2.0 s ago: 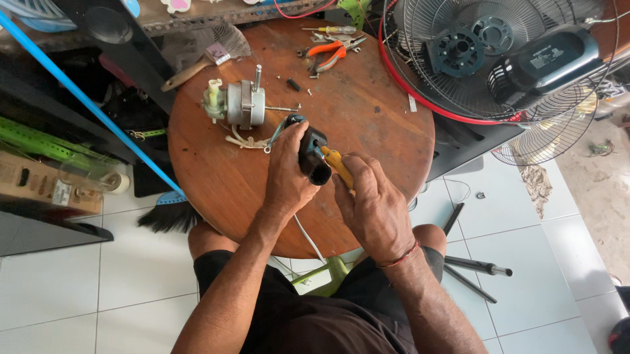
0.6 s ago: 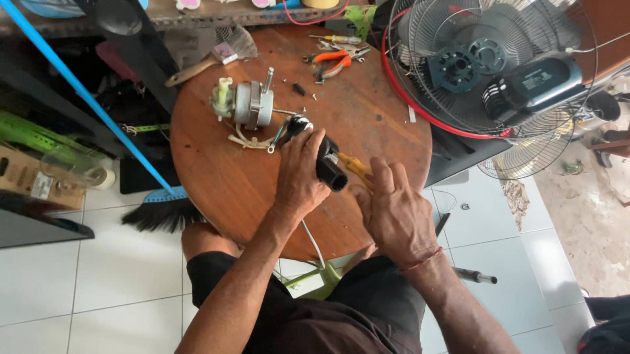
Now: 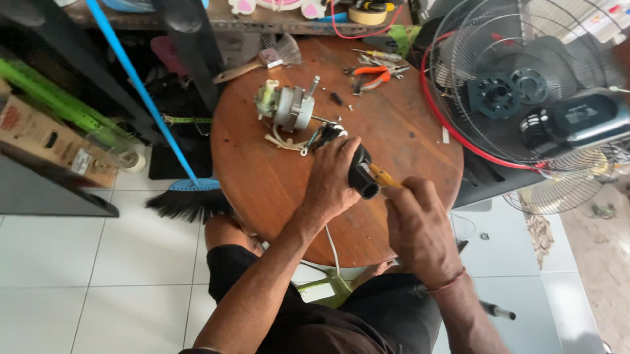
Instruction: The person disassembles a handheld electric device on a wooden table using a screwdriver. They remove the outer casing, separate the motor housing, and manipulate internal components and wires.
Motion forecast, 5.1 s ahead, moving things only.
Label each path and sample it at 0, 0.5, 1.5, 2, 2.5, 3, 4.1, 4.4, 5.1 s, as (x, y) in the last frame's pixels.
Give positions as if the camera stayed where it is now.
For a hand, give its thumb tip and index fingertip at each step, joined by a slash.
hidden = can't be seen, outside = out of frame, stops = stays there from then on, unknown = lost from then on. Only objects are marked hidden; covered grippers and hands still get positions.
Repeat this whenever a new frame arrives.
yellow-handled screwdriver: (386, 180) (389, 178) (389, 181) (385, 183) (388, 181) (390, 180) (401, 186) (396, 188) (408, 184)
right hand: (389, 200)/(385, 189) (381, 204)/(399, 171) (381, 203)/(392, 181) (388, 201)/(394, 190) (397, 203)/(390, 191) (397, 196)/(403, 184) (397, 197)/(412, 174) (395, 201)/(404, 182) (413, 211)/(426, 197)

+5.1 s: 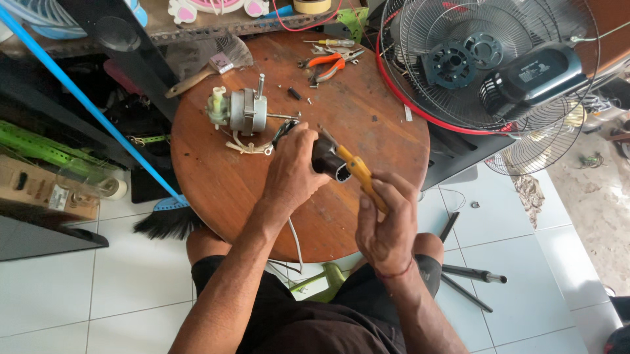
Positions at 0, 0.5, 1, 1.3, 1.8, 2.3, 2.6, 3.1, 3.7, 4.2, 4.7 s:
yellow-handled screwdriver: (358, 170) (360, 142) (356, 162) (345, 174) (370, 173) (359, 167) (333, 151) (328, 148) stops
black fan switch housing with cord: (303, 138) (302, 139) (301, 137) (303, 137) (306, 135) (297, 120) (296, 117) (296, 116) (296, 115) (295, 116) (304, 122)
black plastic cover with tube socket: (331, 161) (332, 157) (333, 165) (326, 173) (324, 165) (312, 148) (307, 143) (308, 142) (306, 142) (306, 142) (319, 150)
left hand: (328, 173)/(316, 136) (316, 157)/(312, 122) (316, 162)/(307, 135) (309, 133)/(325, 136) (315, 101)/(324, 131) (294, 80)/(316, 118) (289, 76)/(313, 114) (288, 76)/(313, 113) (290, 78)/(314, 114) (289, 79)/(312, 115) (303, 85)/(321, 121)
right hand: (367, 196)/(378, 180) (364, 151)/(371, 144) (369, 163)/(372, 161) (355, 172)/(353, 170) (383, 184)/(381, 176) (357, 186)/(384, 170) (331, 165)/(349, 148) (327, 160)/(345, 144) (317, 158)/(334, 142) (323, 160)/(343, 146) (332, 173)/(337, 138)

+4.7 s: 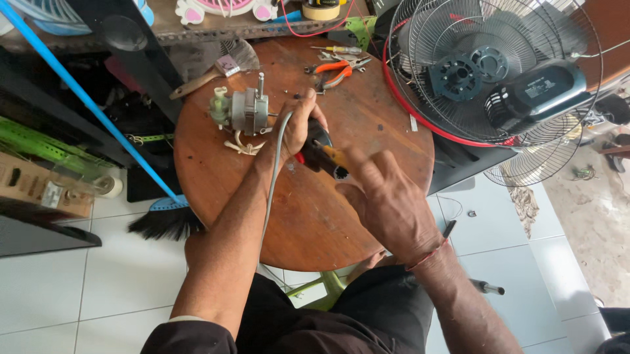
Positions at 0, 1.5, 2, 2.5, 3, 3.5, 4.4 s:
right hand: (341, 184)/(347, 149) (339, 194)/(340, 170) (351, 178)/(368, 171) (346, 182)/(342, 174) (355, 174)/(373, 166) (346, 181)/(352, 163) (356, 162)/(368, 157)

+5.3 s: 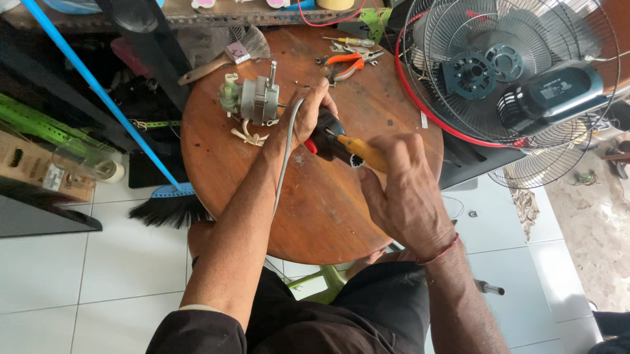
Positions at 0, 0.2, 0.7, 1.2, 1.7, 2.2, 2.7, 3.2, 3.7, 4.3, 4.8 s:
yellow-handled screwdriver: (360, 149) (355, 146) (366, 148) (365, 151) (360, 154) (363, 153) (391, 163) (398, 152) (389, 152) (392, 162) (373, 170)
black fan switch housing with cord: (322, 119) (322, 118) (322, 119) (323, 121) (321, 119) (322, 119) (322, 120) (317, 143) (318, 142) (313, 143) (311, 145)
black plastic cover with tube socket: (340, 148) (338, 148) (341, 148) (342, 150) (338, 149) (340, 149) (344, 147) (348, 181) (351, 177) (347, 178) (336, 176)
left hand: (328, 85)/(342, 114) (329, 86)/(342, 116) (329, 86)/(342, 117) (330, 88)/(342, 118) (328, 88)/(341, 119) (330, 88)/(341, 121) (330, 87)/(342, 120) (352, 139)/(358, 120) (351, 138)/(352, 135) (345, 138)/(347, 132) (334, 145)/(339, 140)
right hand: (364, 169)/(368, 140) (368, 162)/(369, 147) (366, 162)/(391, 145) (367, 169)/(374, 144) (368, 172)/(366, 150) (369, 167)/(372, 147) (407, 177)/(412, 162) (409, 164)/(415, 149) (399, 159)/(406, 146) (398, 176)/(404, 166) (329, 198)/(349, 164)

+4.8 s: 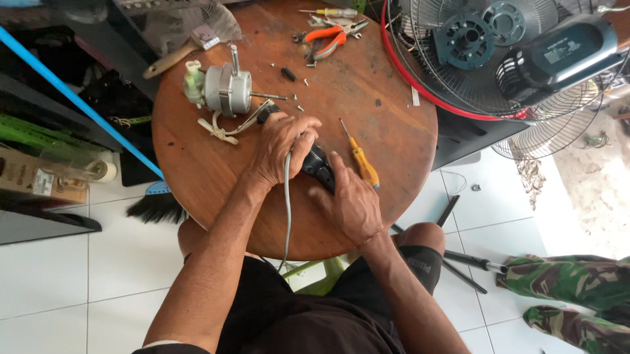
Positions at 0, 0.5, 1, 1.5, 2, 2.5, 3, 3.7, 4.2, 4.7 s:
black fan switch housing with cord: (289, 136) (288, 134) (285, 136) (274, 143) (275, 139) (273, 136) (261, 147) (256, 151) (257, 153) (277, 144)
black plastic cover with tube socket: (320, 167) (318, 169) (351, 171) (359, 104) (356, 108) stops
left hand: (314, 135)/(320, 127) (313, 131)/(320, 132) (300, 126)/(311, 126) (289, 174)/(274, 139) (280, 160)/(276, 131) (271, 151)/(271, 129) (259, 181)/(260, 140) (278, 195)/(259, 172) (239, 197)/(235, 182) (271, 182)/(270, 175)
right hand: (314, 191)/(334, 153) (317, 189)/(332, 161) (351, 189)/(364, 166) (361, 123)/(375, 98) (346, 168)/(355, 163) (276, 181)/(296, 164) (307, 194)/(310, 184) (272, 206)/(280, 187) (277, 194)/(281, 175) (362, 173)/(371, 155)

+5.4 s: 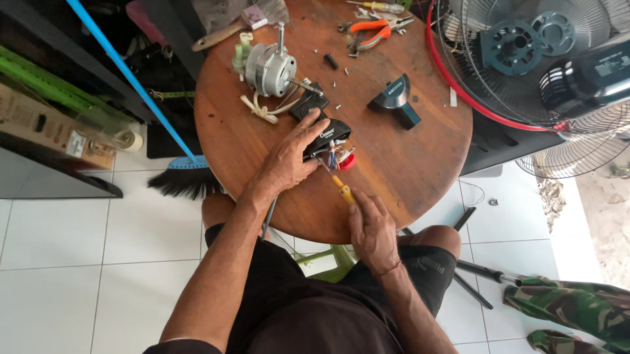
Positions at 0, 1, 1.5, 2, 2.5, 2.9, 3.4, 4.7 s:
yellow-handled screwdriver: (344, 190) (342, 192) (338, 199) (328, 191) (328, 188) (331, 189) (328, 185) (338, 197)
right hand: (353, 206)/(352, 186) (350, 210)/(349, 189) (352, 202)/(334, 198) (327, 209)/(334, 184) (334, 212)/(331, 184) (331, 206)/(333, 180) (333, 204)/(329, 193) (348, 200)/(345, 181)

